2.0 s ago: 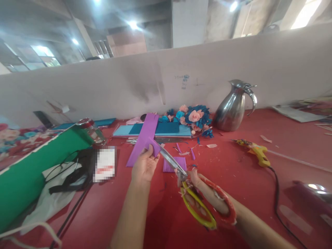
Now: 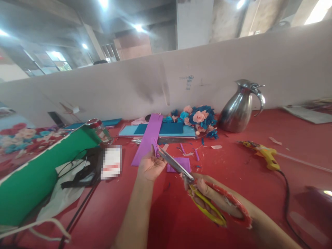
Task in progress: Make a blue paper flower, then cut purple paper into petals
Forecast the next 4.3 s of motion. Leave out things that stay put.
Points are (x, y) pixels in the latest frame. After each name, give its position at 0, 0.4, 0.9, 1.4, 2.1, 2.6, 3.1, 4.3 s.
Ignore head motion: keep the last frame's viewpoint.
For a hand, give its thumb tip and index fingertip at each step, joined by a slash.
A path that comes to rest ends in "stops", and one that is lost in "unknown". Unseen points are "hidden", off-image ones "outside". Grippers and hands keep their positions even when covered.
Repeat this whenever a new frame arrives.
large scissors with yellow and red handles: (193, 182) (193, 182) (194, 181) (195, 180) (195, 179) hidden hidden (213, 156)
small folded purple paper piece: (156, 150) (157, 150) (156, 148) (157, 149) (156, 149) (156, 149) (157, 147) (195, 160)
left hand: (156, 148)/(156, 140) (155, 147)/(156, 140) (154, 146)/(153, 137) (156, 146)/(155, 140) (158, 148)/(157, 139) (158, 148)/(155, 141) (157, 144)/(154, 140) (188, 165)/(200, 163)

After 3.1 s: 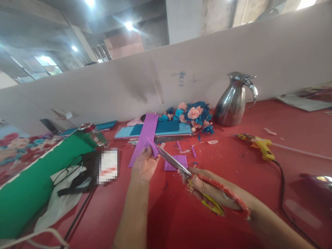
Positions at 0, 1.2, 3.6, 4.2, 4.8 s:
large scissors with yellow and red handles: hidden (206, 152) hidden (187, 176) (187, 177)
small folded purple paper piece: (152, 147) (189, 158) (156, 146) stops
left hand: (151, 145)/(148, 140) (183, 163)/(194, 161) (154, 148)/(153, 143) (156, 148)/(151, 140) (156, 147)/(152, 140)

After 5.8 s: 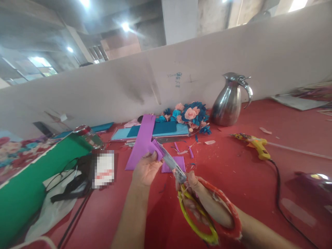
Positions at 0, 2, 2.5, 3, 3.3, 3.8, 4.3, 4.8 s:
large scissors with yellow and red handles: (184, 181) (220, 163) stops
small folded purple paper piece: (156, 150) (178, 174) (176, 173) (180, 173) (178, 173) (182, 175) (183, 172) (184, 158)
left hand: (158, 151)/(153, 147) (181, 168)/(178, 167) (181, 169)/(178, 169) unknown
right hand: (187, 173)/(179, 191) (187, 173)/(188, 171) (188, 183)/(183, 182) (188, 181)/(188, 179) (189, 176)/(189, 179) (186, 174)/(187, 175) (190, 169)/(190, 172) (188, 163)/(192, 155)

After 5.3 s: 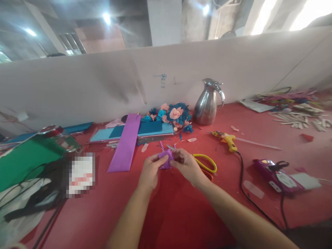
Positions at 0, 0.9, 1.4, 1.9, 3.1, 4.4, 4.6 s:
large scissors with yellow and red handles: (198, 158) (190, 159) (183, 150) (169, 161) (170, 165) stops
small folded purple paper piece: (165, 158) (150, 150) (146, 149) (141, 149) (147, 151) stops
left hand: (170, 155)/(170, 153) (150, 148)/(145, 153) (147, 150)/(144, 152) (145, 149)/(140, 150) (151, 150)/(147, 151) stops
right hand: (169, 162)/(170, 154) (199, 168)/(197, 162) (187, 161)/(186, 145) (165, 183)/(169, 155) (173, 174)/(168, 163) (168, 173)/(169, 162) (168, 174)/(169, 166)

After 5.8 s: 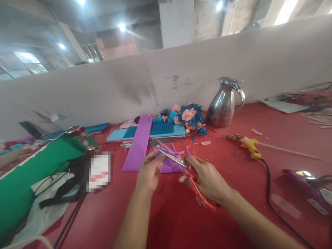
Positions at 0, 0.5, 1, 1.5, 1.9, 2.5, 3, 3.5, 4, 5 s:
large scissors with yellow and red handles: (186, 169) (189, 169) (193, 160) (198, 159) (214, 158) stops
small folded purple paper piece: (162, 154) (162, 155) (164, 155) (168, 157) (179, 163) (179, 160) (177, 159) (183, 158) (187, 162) (178, 160)
left hand: (167, 154)/(164, 152) (168, 153)/(167, 150) (165, 153)/(163, 152) (169, 157)/(165, 154) (178, 164)/(175, 161) (175, 160)/(170, 157) (176, 157)/(173, 154) (184, 161)/(182, 157) (186, 163)/(184, 159) (179, 156)/(175, 154)
right hand: (183, 173)/(185, 166) (185, 174)/(185, 167) (194, 164)/(196, 162) (198, 166)/(191, 156) (183, 167)/(182, 169) (185, 165)/(182, 163) (185, 165)/(185, 159) (187, 163)/(185, 161) (191, 155)/(189, 161) (183, 163)/(183, 160)

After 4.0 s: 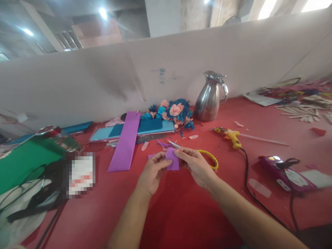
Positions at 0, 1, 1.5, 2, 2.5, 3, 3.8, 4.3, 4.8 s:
large scissors with yellow and red handles: (198, 153) (198, 153) (198, 153) (189, 156) (194, 154) (194, 154) (194, 154) (188, 155) hidden
small folded purple paper piece: (172, 158) (164, 156) (160, 154) (147, 147) (166, 156) (167, 156) (163, 156) (147, 151) (142, 151)
left hand: (172, 159)/(171, 155) (165, 153)/(162, 151) (165, 154)/(164, 154) (151, 148)/(151, 148) (163, 156)/(163, 147) (169, 154)/(171, 153) (165, 153)/(165, 151) (147, 149)/(142, 147) (141, 149)/(139, 146)
right hand: (176, 150)/(175, 156) (169, 160)/(169, 157) (177, 160)/(176, 158) (194, 159)/(189, 152) (170, 160)/(170, 163) (171, 156)/(168, 160) (175, 160)/(173, 158) (200, 166)/(194, 157) unknown

